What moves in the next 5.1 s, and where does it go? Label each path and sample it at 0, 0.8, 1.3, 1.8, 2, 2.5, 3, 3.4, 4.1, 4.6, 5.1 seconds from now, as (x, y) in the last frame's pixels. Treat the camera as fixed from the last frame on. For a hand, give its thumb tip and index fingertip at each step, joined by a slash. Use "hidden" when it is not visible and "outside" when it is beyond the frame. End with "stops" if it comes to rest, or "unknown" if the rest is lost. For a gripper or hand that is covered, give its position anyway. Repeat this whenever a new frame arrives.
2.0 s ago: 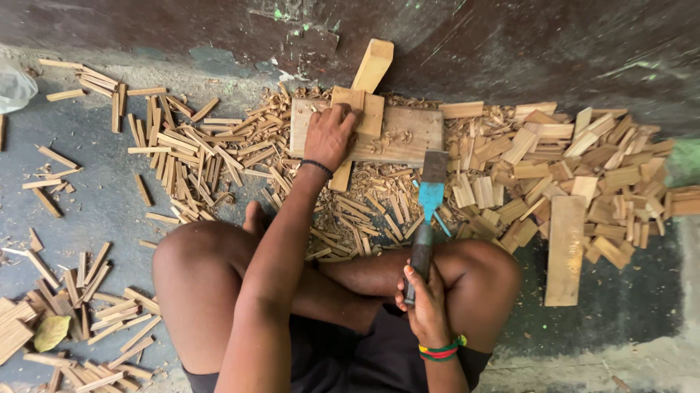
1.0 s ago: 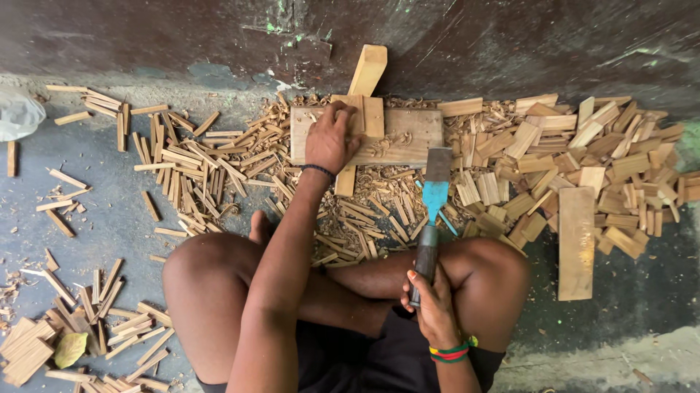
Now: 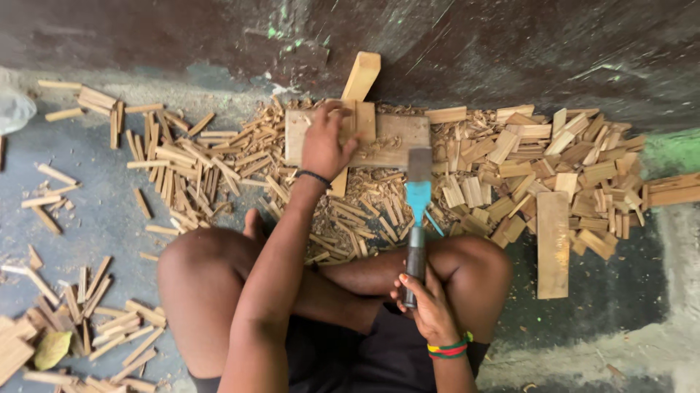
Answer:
wide chisel with blue blade and dark handle: (418, 226) (390, 215) (389, 213) (388, 214) (389, 213) (389, 212) (386, 211) (378, 208) (367, 177) (395, 193) (390, 206)
left hand: (359, 136)/(350, 113) (429, 205)/(407, 202) (425, 199)/(410, 198) (424, 199)/(412, 196) (424, 197)/(412, 194) (423, 196)/(411, 194) (422, 188)/(407, 191) (417, 183)/(405, 186) (407, 151)/(401, 151) (441, 171)/(418, 170) (427, 188)/(416, 186)
right hand: (406, 275)/(405, 264) (407, 256)/(383, 255) (411, 250)/(383, 254) (410, 250)/(382, 253) (410, 249)/(383, 252) (409, 249)/(382, 251) (403, 248)/(378, 254) (391, 244)/(371, 256) (374, 204)/(361, 217) (409, 230)/(387, 240) (406, 242)/(387, 251)

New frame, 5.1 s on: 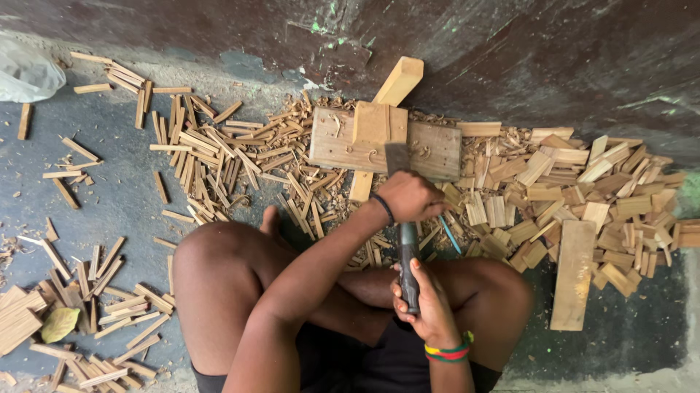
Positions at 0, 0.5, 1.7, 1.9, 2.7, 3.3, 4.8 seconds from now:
wide chisel with blue blade and dark handle: (406, 224) (403, 222) (389, 204) (389, 197) (457, 211) (442, 214) (423, 212)
left hand: (446, 210)/(434, 206) (446, 207)/(431, 203) (428, 188)/(417, 188) (430, 180)/(415, 182) (401, 162)/(391, 156) (382, 150)/(385, 128) (383, 146)/(385, 130)
right hand: (418, 263)/(397, 269) (418, 259)/(395, 266) (392, 243)/(374, 254) (391, 232)/(374, 245) (446, 244)/(432, 248) (425, 253)/(420, 253) (403, 248)/(409, 247)

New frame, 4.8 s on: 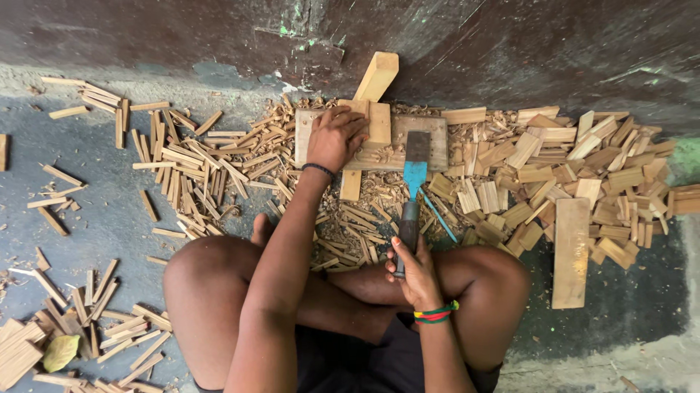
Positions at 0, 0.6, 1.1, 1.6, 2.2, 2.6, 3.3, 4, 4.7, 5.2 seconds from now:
wide chisel with blue blade and dark handle: (411, 202) (418, 204) (406, 203) (406, 201) (420, 205) (399, 217) (388, 216) (383, 179) (390, 211) (387, 203)
left hand: (364, 138)/(365, 122) (364, 148)/(360, 105) (363, 145)/(369, 128) (366, 145)/(370, 126) (386, 147)/(373, 102) (439, 221)/(428, 200) (424, 199)/(414, 198) (421, 155)/(411, 156) (426, 195)/(411, 193) (420, 186)/(413, 185)
right hand: (394, 241)/(400, 239) (406, 242)/(425, 216) (397, 245)/(418, 216) (394, 243)/(417, 214) (418, 251)/(431, 222) (413, 257)/(411, 233) (401, 254)/(398, 234) (388, 214)/(386, 200) (404, 247)/(401, 225) (393, 238)/(392, 219)

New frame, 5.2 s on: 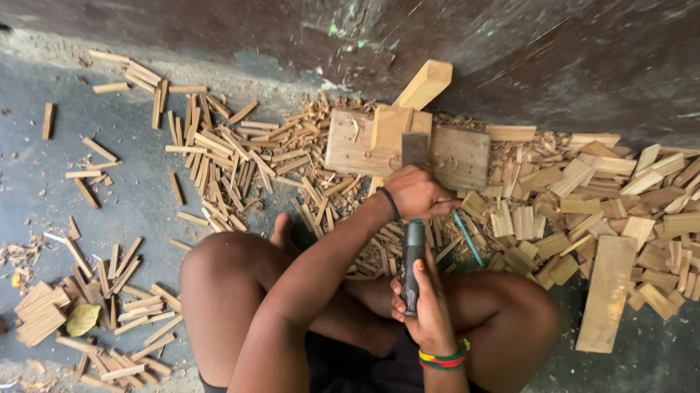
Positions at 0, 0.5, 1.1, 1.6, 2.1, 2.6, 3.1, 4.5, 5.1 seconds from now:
wide chisel with blue blade and dark handle: (415, 222) (412, 204) (414, 198) (420, 219) (417, 220) (409, 218) (405, 197) (443, 224) (434, 229)
left hand: (452, 208)/(444, 205) (457, 189)/(439, 190) (451, 177)/(440, 178) (464, 206)/(446, 199) (459, 205)/(433, 202) (447, 201)/(425, 200) (445, 174)/(435, 176) (396, 157)/(400, 132) (396, 151)/(388, 127)
right hand: (418, 262)/(418, 238) (414, 244)/(412, 225) (415, 232)/(407, 220) (429, 260)/(420, 238) (419, 261)/(420, 236) (404, 257)/(409, 234) (405, 227)/(400, 220) (443, 257)/(436, 242) (434, 266)/(433, 244)

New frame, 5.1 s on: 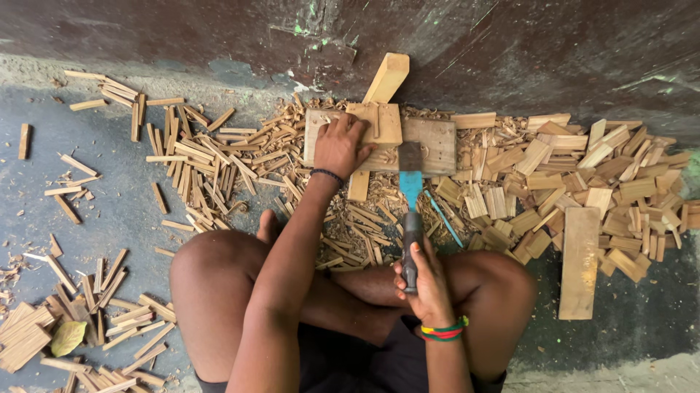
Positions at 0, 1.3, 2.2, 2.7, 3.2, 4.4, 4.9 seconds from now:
wide chisel with blue blade and dark handle: (412, 213) (409, 222) (398, 215) (382, 200) (391, 190) (387, 198) (387, 187)
left hand: (373, 146)/(365, 125) (450, 208)/(450, 166) (440, 193)/(423, 193) (423, 178)/(415, 175) (434, 173)/(415, 168) (421, 179)/(402, 182) (414, 167)/(403, 167)
right hand: (415, 246)/(414, 228) (426, 260)/(411, 248) (416, 253)/(400, 245) (381, 228)/(372, 238) (405, 222)/(388, 235) (392, 229)/(383, 228) (385, 214)/(376, 222)

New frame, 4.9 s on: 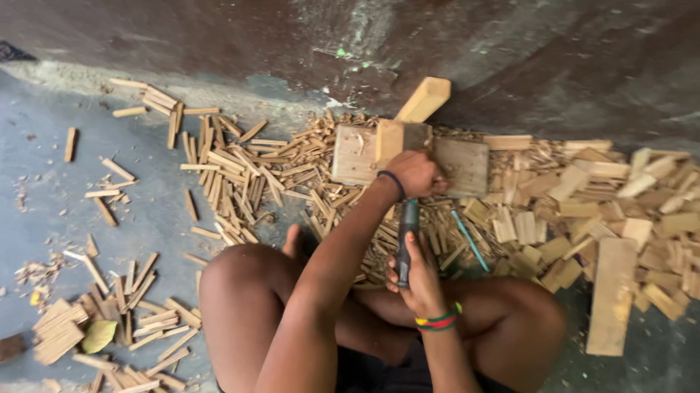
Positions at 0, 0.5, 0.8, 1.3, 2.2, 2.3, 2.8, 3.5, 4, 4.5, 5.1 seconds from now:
wide chisel with blue blade and dark handle: (410, 204) (446, 226) (445, 231) (440, 230) (402, 232) (403, 233) (401, 216) (408, 198) (526, 206) (550, 246) (518, 232)
left hand: (440, 184)/(427, 183) (425, 188)/(424, 181) (389, 157)/(388, 139) (389, 151)/(382, 138) (453, 222)/(447, 197) (451, 221)/(433, 206) (446, 200)/(422, 198) (449, 170)/(431, 165) (353, 162)/(342, 150) (401, 133)/(396, 125) (281, 226)/(271, 213)
right hand: (408, 234)/(398, 240) (448, 261)/(433, 264) (444, 264)/(433, 261) (439, 265)/(430, 259) (407, 271)/(397, 264) (408, 271)/(399, 263) (394, 254)/(389, 255) (420, 220)/(404, 231) (511, 240)/(496, 241) (520, 272)/(513, 272) (501, 247)/(493, 248)

